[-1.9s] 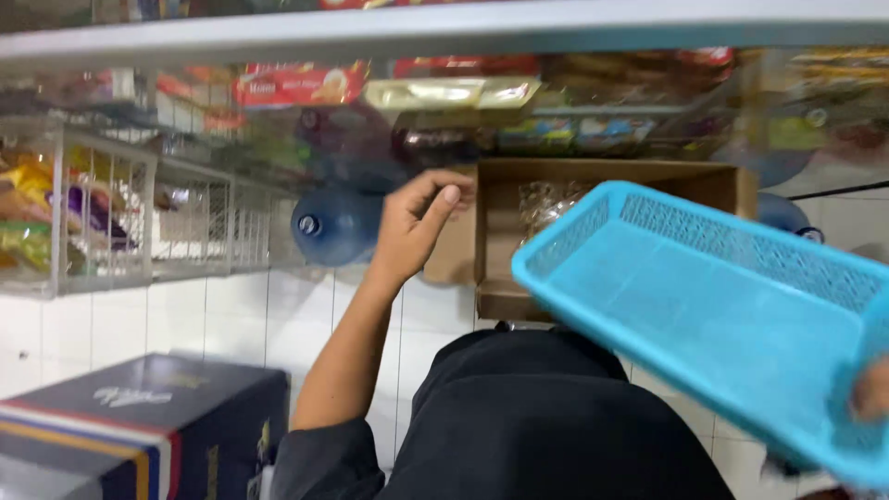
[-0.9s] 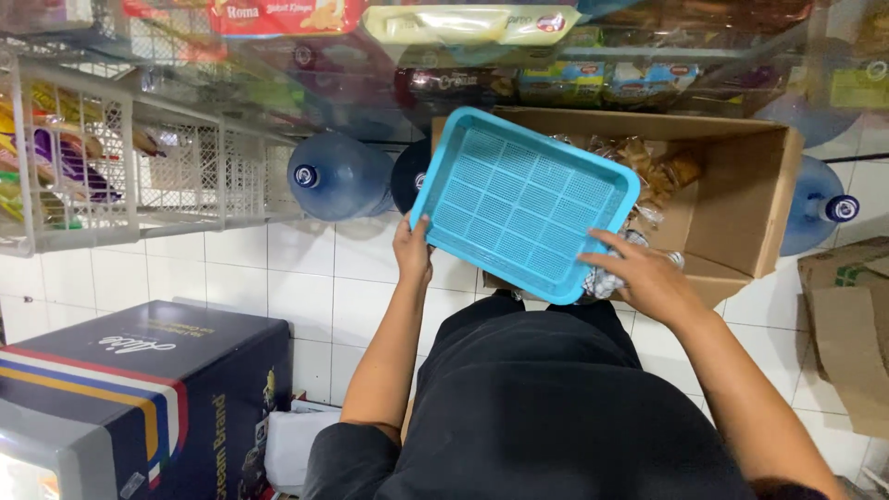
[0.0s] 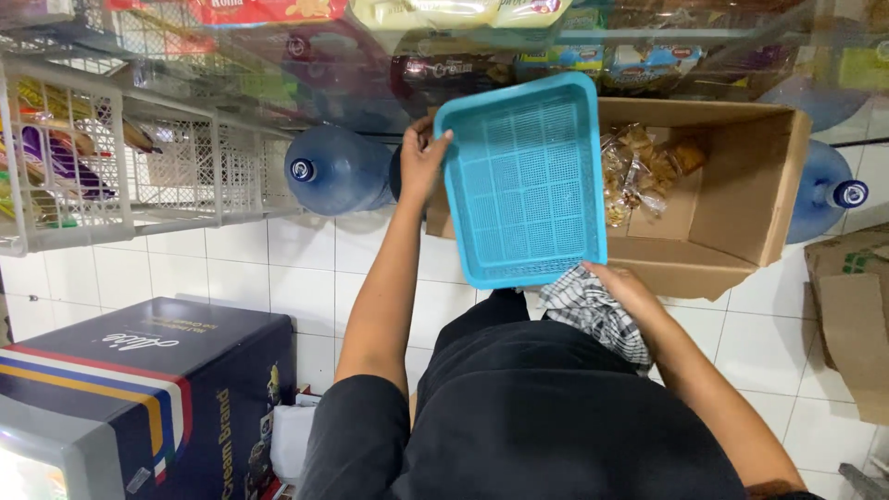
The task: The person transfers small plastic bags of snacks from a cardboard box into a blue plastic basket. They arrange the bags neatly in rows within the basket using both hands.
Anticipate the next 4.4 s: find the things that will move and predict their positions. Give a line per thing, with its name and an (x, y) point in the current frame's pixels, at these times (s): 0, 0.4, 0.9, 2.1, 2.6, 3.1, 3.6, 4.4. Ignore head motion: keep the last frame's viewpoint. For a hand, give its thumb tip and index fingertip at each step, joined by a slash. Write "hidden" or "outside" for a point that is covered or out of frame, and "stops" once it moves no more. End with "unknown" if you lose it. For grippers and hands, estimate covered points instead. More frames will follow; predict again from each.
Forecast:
black and white checkered cloth: (594, 312) (609, 316) (755, 191) (758, 213) stops
small clear snack bag: hidden hidden hidden hidden hidden (643, 150) (519, 193) (506, 218)
left hand: (450, 139)/(435, 121) (461, 188)/(453, 168) (477, 207)/(457, 190) (472, 268)/(461, 259) (475, 261)/(455, 239) (452, 235)/(429, 214) (502, 191)/(499, 170) (499, 208)/(504, 194)
right hand: (587, 265)/(583, 276) (608, 267)/(605, 273) (754, 206)/(785, 176) (632, 189)/(637, 190) (601, 206)/(596, 192) (653, 165)/(655, 150) (540, 194)/(533, 184) (517, 218)/(521, 199)

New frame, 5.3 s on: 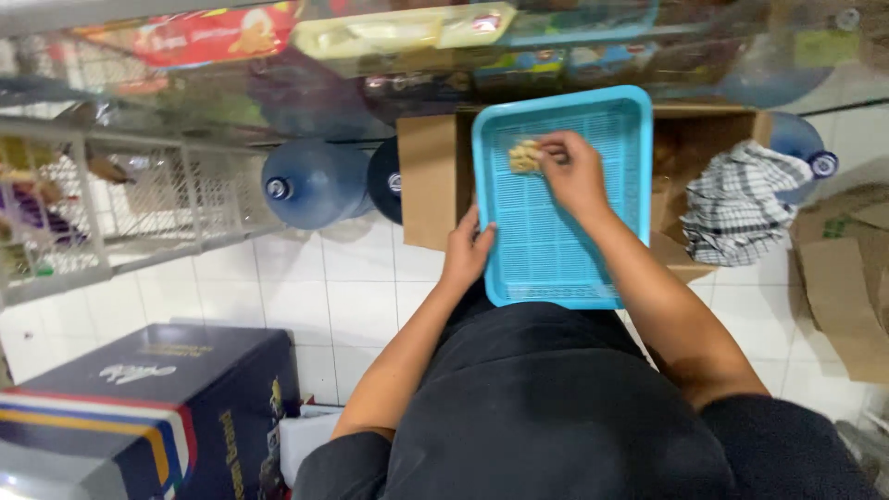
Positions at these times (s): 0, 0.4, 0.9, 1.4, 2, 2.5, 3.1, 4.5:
blue plastic basket: (563, 199) (674, 207) (695, 199) (463, 224) (441, 216) (479, 174) (508, 170) (700, 187)
black and white checkered cloth: (740, 203) (740, 203) (792, 210) (678, 230) (642, 219) (640, 224) (595, 163) outside
small clear snack bag: (525, 156) (816, 233) (869, 253) (718, 246) (668, 229) hidden hidden outside
bunch of clear snack bags: (619, 173) (619, 173) (619, 173) (619, 173) (619, 173) (619, 173) (574, 133) (548, 174)
left hand: (494, 225)/(486, 199) (593, 221)/(585, 192) (594, 219)/(584, 195) (411, 271)/(408, 254) (387, 254)/(395, 252) (420, 213)/(429, 209) (443, 199)/(450, 195) (619, 185)/(618, 177)
right hand: (540, 156)/(544, 143) (817, 207)/(848, 197) (830, 224)/(839, 230) (671, 215)/(675, 196) (643, 203)/(664, 200) (648, 188)/(654, 183) (580, 169)/(578, 164) outside

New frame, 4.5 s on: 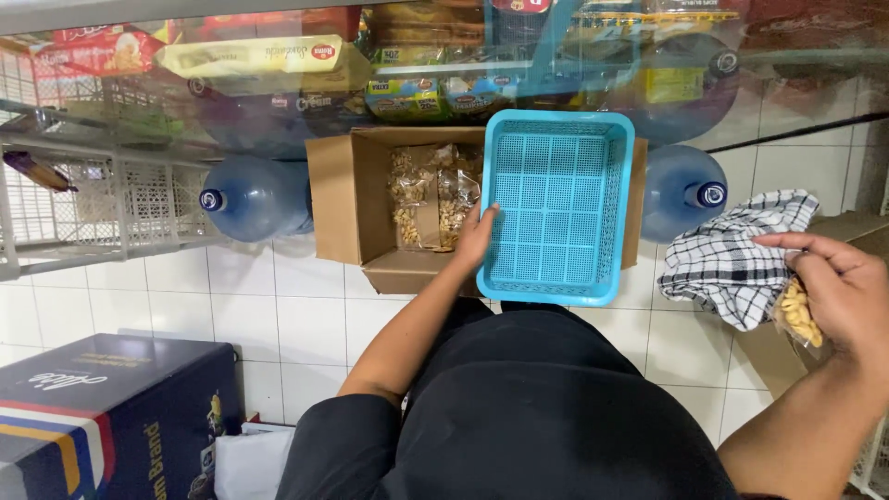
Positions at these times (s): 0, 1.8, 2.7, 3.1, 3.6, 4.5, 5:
black and white checkered cloth: (733, 261) hidden outside outside hidden hidden hidden
small clear snack bag: (797, 311) (543, 185) (521, 148) (528, 145) stops
small clear snack bag: hidden hidden hidden hidden (436, 176) (526, 238) (527, 227)
right hand: (791, 259)/(762, 244) (552, 170)/(554, 163) (529, 140)/(531, 131) (540, 162)/(552, 136) (553, 161)/(557, 148) (529, 237)/(527, 217) (540, 217)/(535, 207)

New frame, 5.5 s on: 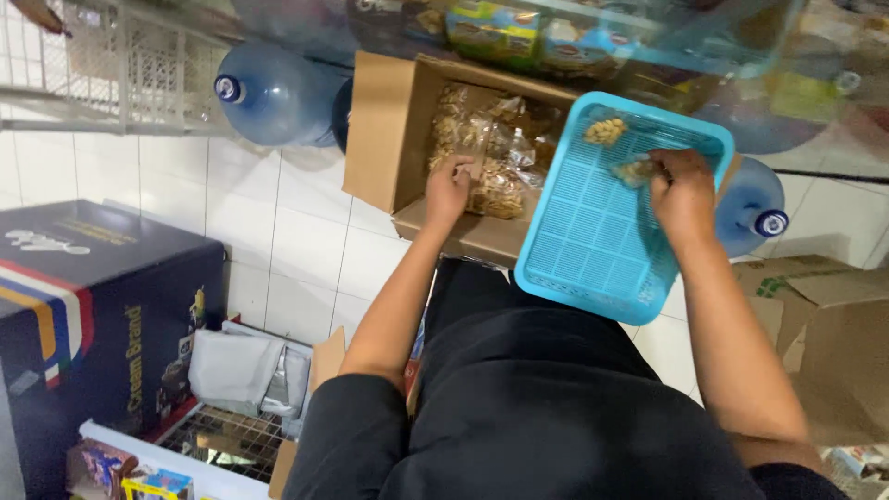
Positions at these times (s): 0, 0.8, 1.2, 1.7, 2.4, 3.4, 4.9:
small clear snack bag: (633, 172) (589, 158) stops
bunch of clear snack bags: (489, 156) (459, 158) (479, 158) (478, 142) (486, 144) (470, 175) (481, 159)
left hand: (465, 173)/(470, 163) (452, 198)/(466, 165) (420, 172)/(427, 152) (417, 170)/(421, 152) (426, 173)/(435, 152) (442, 171)/(449, 163) (422, 142)/(424, 127)
right hand: (647, 170)/(647, 158) (489, 168)/(484, 165) (484, 186)/(489, 175) (442, 171)/(433, 156) (478, 199)/(462, 175) (470, 162)/(463, 141) (488, 208)/(481, 197)

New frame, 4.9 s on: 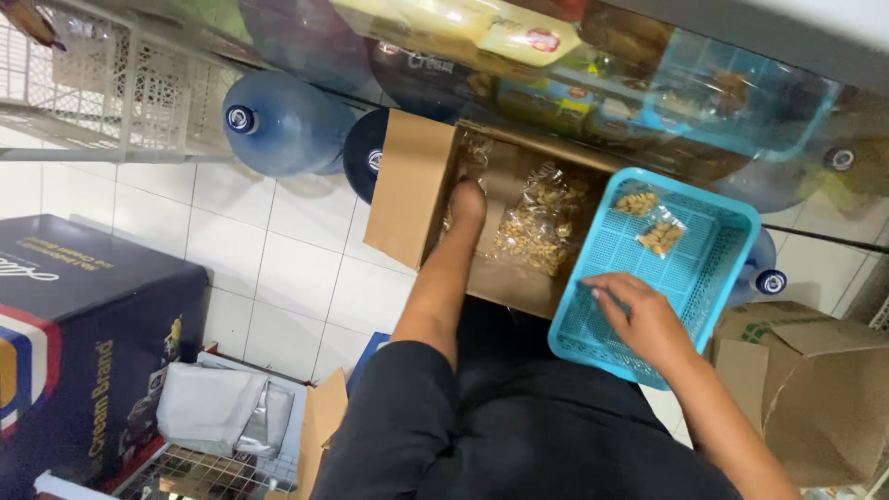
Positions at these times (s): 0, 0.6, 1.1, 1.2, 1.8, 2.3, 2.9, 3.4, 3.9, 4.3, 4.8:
small clear snack bag: (661, 236) (661, 236) (661, 236) (661, 236) (664, 243) (666, 248) (682, 226) (691, 229) stops
small clear snack bag: hidden (619, 309) (678, 282) (678, 282) (675, 239) (654, 228) stops
left hand: (472, 187)/(474, 172) (581, 286)/(581, 274) (638, 269)/(636, 249) (641, 275)/(637, 255) (615, 253)/(631, 225) (604, 259)/(632, 239) (600, 260)/(626, 234) (600, 248)/(620, 228) (482, 220)/(479, 213) (480, 225)/(479, 225) (574, 287)/(565, 278)
right hand: (594, 296)/(584, 282) (602, 314)/(606, 282) (668, 273)/(662, 261) (660, 273)/(655, 259) (660, 235)/(678, 215) (651, 258)/(692, 234) (695, 228)/(706, 217) (694, 235)/(726, 210) (697, 292)/(724, 268) (708, 286)/(720, 269) (616, 317)/(620, 269)

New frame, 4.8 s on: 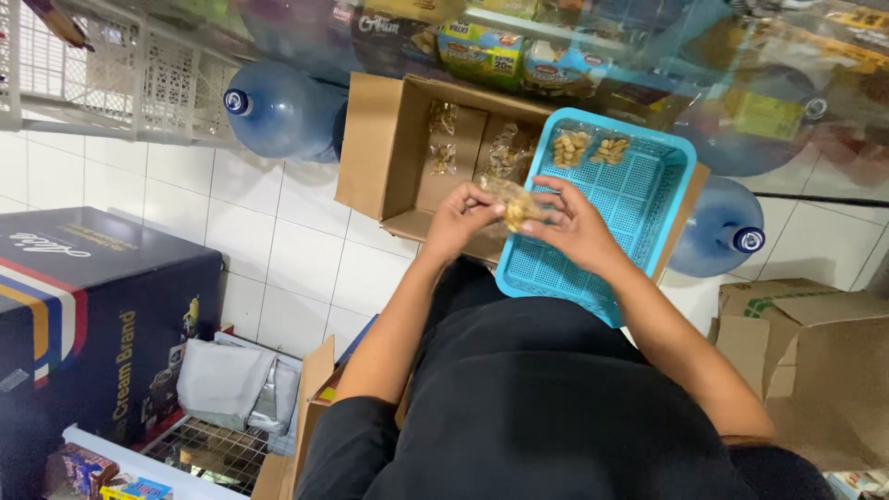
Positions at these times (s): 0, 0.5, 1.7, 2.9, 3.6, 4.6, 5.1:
small clear snack bag: (517, 210) (562, 219) (585, 146) (584, 145) (584, 145) (589, 141) (595, 139)
small clear snack bag: (510, 206) (554, 228) (508, 174) (554, 190) (543, 157) stops
small clear snack bag: (504, 203) (551, 234) (500, 177) (471, 164) (490, 156) stops
left hand: (497, 207)/(489, 200) (528, 207)/(536, 208) (480, 156)/(487, 162) (448, 149)/(446, 151) (469, 144)/(470, 148) (467, 142)/(468, 144) (458, 142)/(460, 146)
right hand: (529, 226)/(534, 182) (563, 238)/(565, 198) (592, 153)/(618, 131) (549, 204)/(558, 197) (588, 162)/(619, 150) (596, 162)/(619, 146) (538, 175)/(568, 160)

